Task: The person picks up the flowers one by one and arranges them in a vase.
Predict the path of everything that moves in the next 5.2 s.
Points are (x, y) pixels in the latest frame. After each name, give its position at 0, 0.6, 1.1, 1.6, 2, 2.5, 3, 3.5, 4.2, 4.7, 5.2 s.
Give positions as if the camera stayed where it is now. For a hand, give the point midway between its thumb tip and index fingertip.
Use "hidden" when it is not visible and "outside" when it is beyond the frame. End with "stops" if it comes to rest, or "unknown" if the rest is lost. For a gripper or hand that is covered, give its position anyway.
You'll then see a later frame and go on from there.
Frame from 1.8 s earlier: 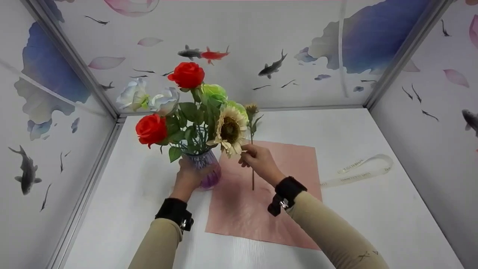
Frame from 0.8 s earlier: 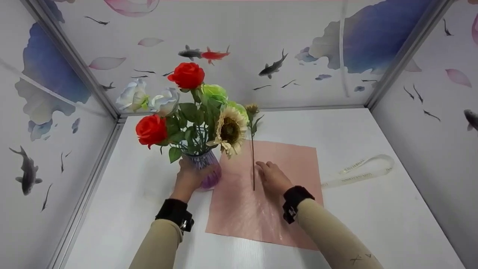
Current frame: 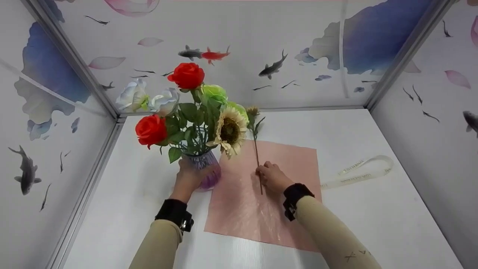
pale yellow sunflower with long stem: (255, 137) (267, 142) (259, 139) (259, 139) (257, 139) (256, 139) (256, 139) (257, 135) (270, 118) (279, 117) (283, 117)
right hand: (262, 177) (264, 181) (264, 173) (265, 170) (266, 172) (267, 176) (268, 176) (270, 171) (270, 164) (268, 159) (268, 158)

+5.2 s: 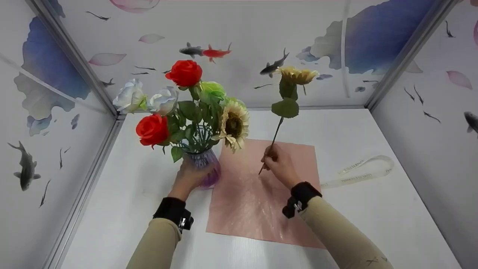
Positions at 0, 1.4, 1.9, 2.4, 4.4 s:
pale yellow sunflower with long stem: (283, 116) (307, 119) (317, 158) (327, 152) (248, 133)
right hand: (268, 157) (252, 153) (248, 155) (251, 153) (216, 148)

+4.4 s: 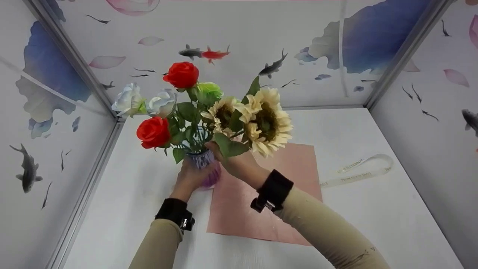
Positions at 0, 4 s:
pale yellow sunflower with long stem: (246, 133) (191, 146)
right hand: (215, 148) (250, 152)

